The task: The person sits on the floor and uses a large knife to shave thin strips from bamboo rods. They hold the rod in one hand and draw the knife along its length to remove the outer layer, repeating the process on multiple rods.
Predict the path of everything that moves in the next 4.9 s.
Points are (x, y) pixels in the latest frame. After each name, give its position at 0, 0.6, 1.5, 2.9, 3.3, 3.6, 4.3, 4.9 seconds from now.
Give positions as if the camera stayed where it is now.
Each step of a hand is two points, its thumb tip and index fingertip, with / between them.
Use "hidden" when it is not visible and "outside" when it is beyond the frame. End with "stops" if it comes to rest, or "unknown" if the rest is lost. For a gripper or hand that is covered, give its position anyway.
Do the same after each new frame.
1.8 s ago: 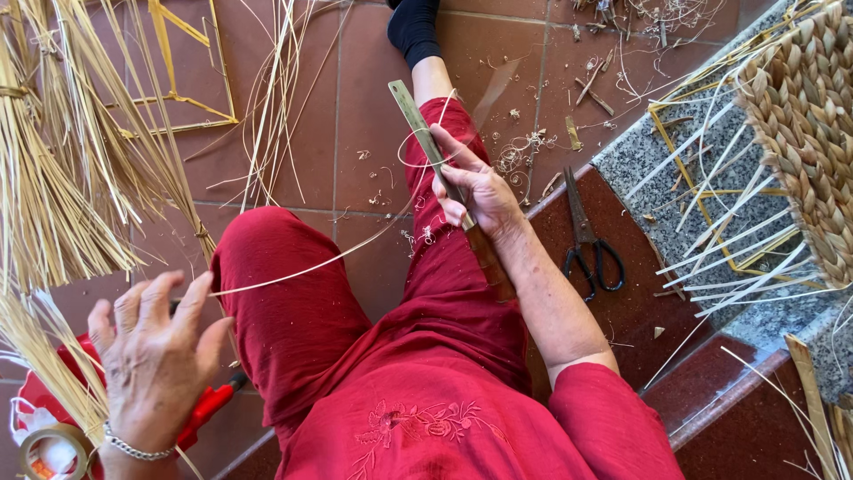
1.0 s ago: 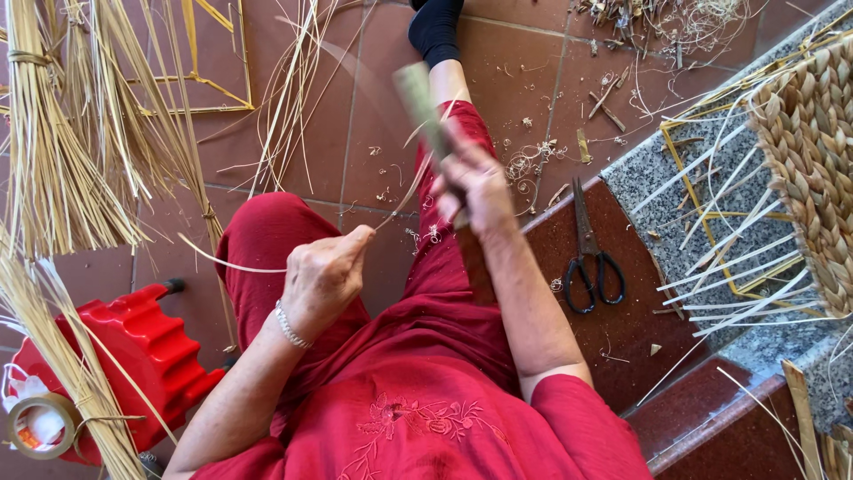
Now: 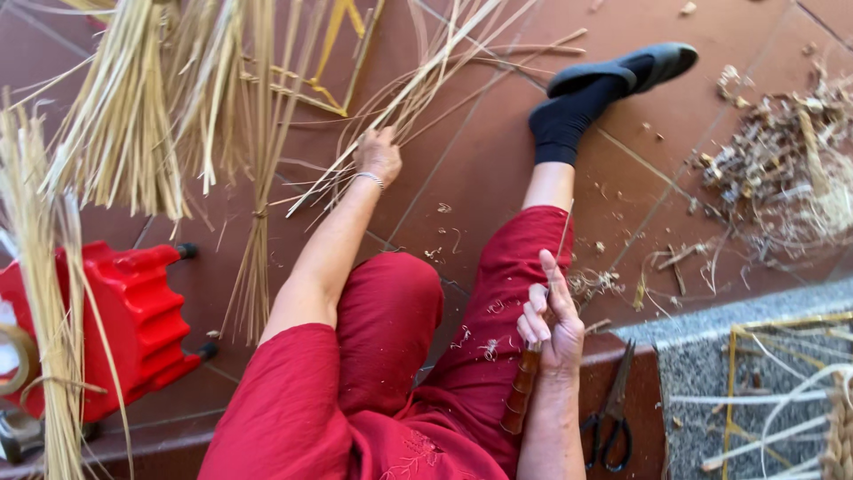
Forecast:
large knife with wooden handle: (542, 320) (544, 310) (525, 385) outside outside (755, 396) (484, 421) (493, 426)
long straight bamboo strip: hidden hidden hidden (677, 232) (547, 333) (611, 317) (625, 322) (594, 375)
slim tied bundle of bamboo rods: (269, 133) (269, 133) (345, 254) (265, 190) (287, 206) stops
left hand: (396, 142)/(396, 127) (287, 190)/(256, 170) (310, 310)/(309, 302) (264, 250)/(261, 243) (268, 205)/(261, 187) (284, 413)/(334, 397) (427, 394)/(434, 382) (393, 409)/(401, 397)
right hand: (563, 285)/(549, 253) (563, 282)/(550, 252) (532, 389)/(530, 322) outside outside (805, 375)/(842, 360) (493, 415)/(477, 367) (496, 414)/(482, 370)

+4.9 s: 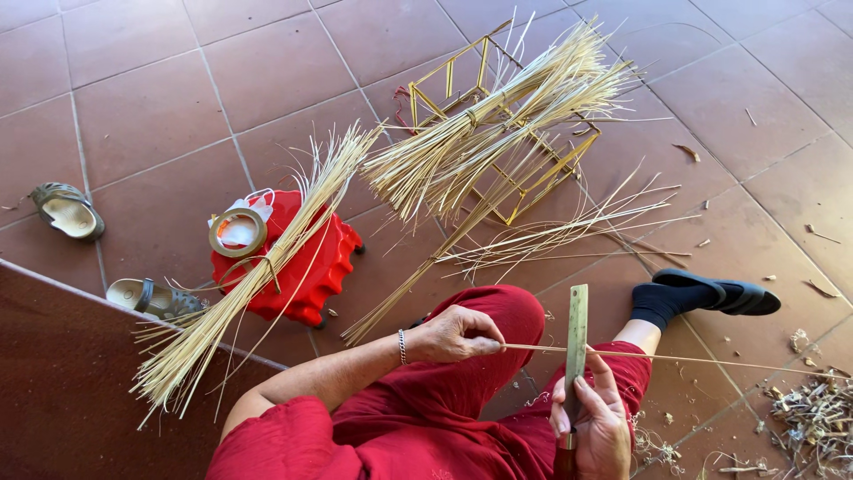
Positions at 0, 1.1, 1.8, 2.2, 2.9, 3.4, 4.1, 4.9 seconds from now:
large knife with wooden handle: (572, 393) (519, 349) (547, 360) (580, 362) (519, 361) (562, 361) (643, 381) (743, 474)
long straight bamboo strip: (673, 357) (654, 318) (636, 342) (608, 348) (640, 343) (635, 352) (583, 353) (434, 243)
left hand: (499, 350)/(504, 348) (491, 331)/(486, 332) (455, 336)/(450, 343) (425, 326)/(427, 331) (472, 336)/(473, 335) (448, 330)/(449, 330) (383, 292)/(385, 294) (340, 235)/(342, 238)
right hand: (581, 381)/(580, 346) (528, 344)/(522, 330) (558, 355)/(556, 341) (592, 362)/(596, 351) (527, 349)/(526, 338) (573, 357)/(574, 348) (650, 381)/(655, 376) (774, 464)/(773, 454)

